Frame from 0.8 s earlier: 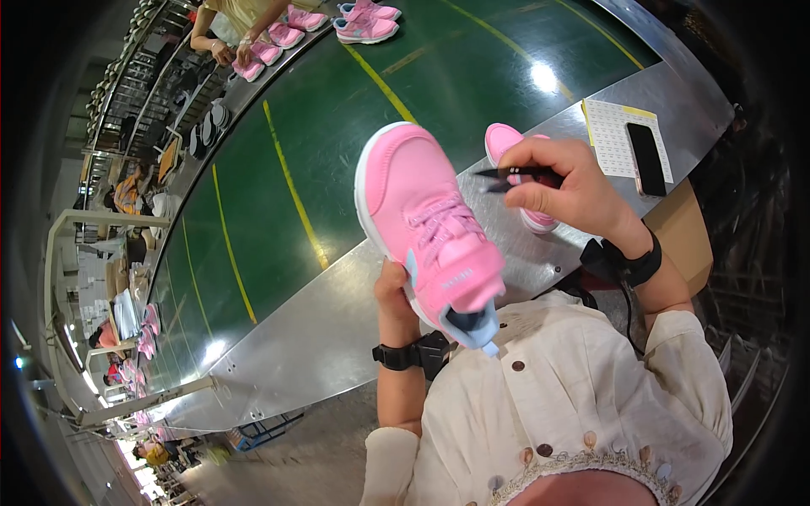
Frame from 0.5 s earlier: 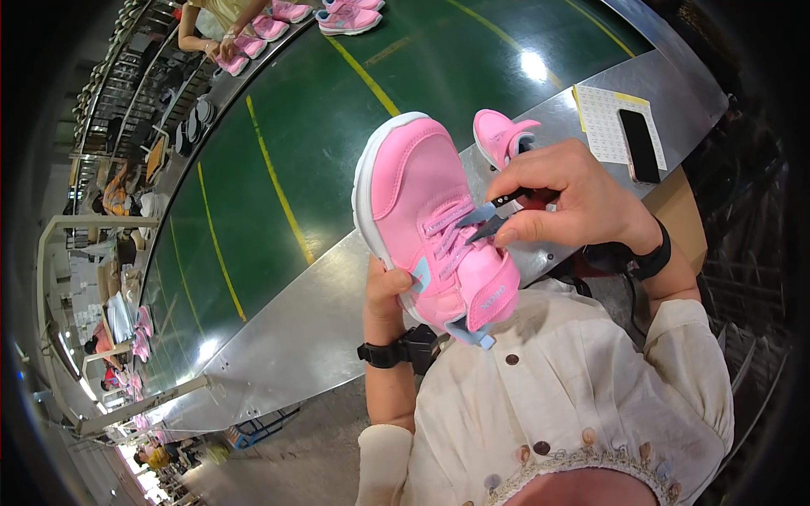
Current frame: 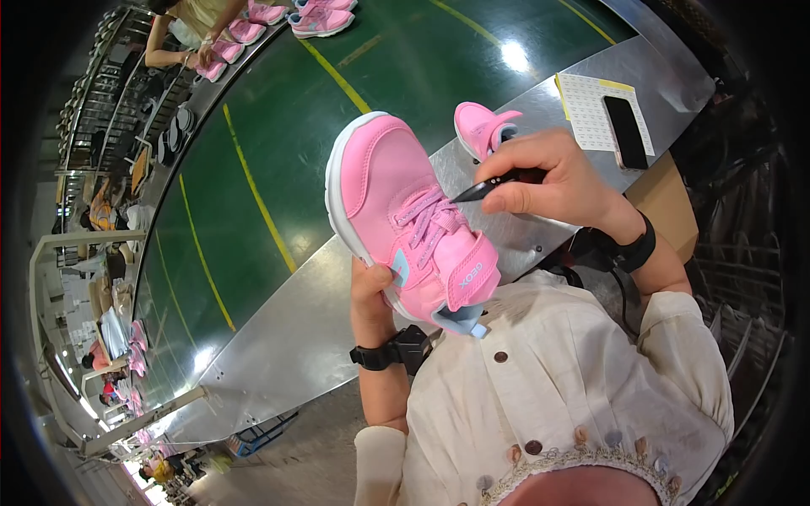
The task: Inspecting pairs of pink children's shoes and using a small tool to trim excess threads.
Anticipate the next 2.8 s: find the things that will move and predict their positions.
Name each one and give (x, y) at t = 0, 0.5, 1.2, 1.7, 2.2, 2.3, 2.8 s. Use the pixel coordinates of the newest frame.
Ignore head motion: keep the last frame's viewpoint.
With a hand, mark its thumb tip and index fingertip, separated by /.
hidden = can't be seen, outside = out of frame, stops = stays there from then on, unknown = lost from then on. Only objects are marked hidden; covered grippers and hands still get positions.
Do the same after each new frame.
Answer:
pink children's sneaker: (408, 221) (404, 222) (330, 248) (376, 230) (383, 227) stops
pink children's sneaker: (491, 142) (491, 142) (491, 142) (491, 142) (491, 142) (497, 153) (445, 179)
small black thread snips: (494, 185) (488, 179) (455, 176) (409, 202) hidden hidden hidden
left hand: (384, 264)/(401, 204) (377, 256)/(402, 203) (343, 235)/(390, 196) (387, 233)/(424, 210) (346, 231)/(340, 226) (339, 230)/(316, 220) (420, 182)/(433, 171)
right hand: (484, 215)/(484, 195) (482, 189)/(476, 183) (455, 192)/(444, 174) (414, 216)/(411, 199) (526, 160)/(535, 137) (513, 164)/(519, 145) (476, 191)/(458, 178)

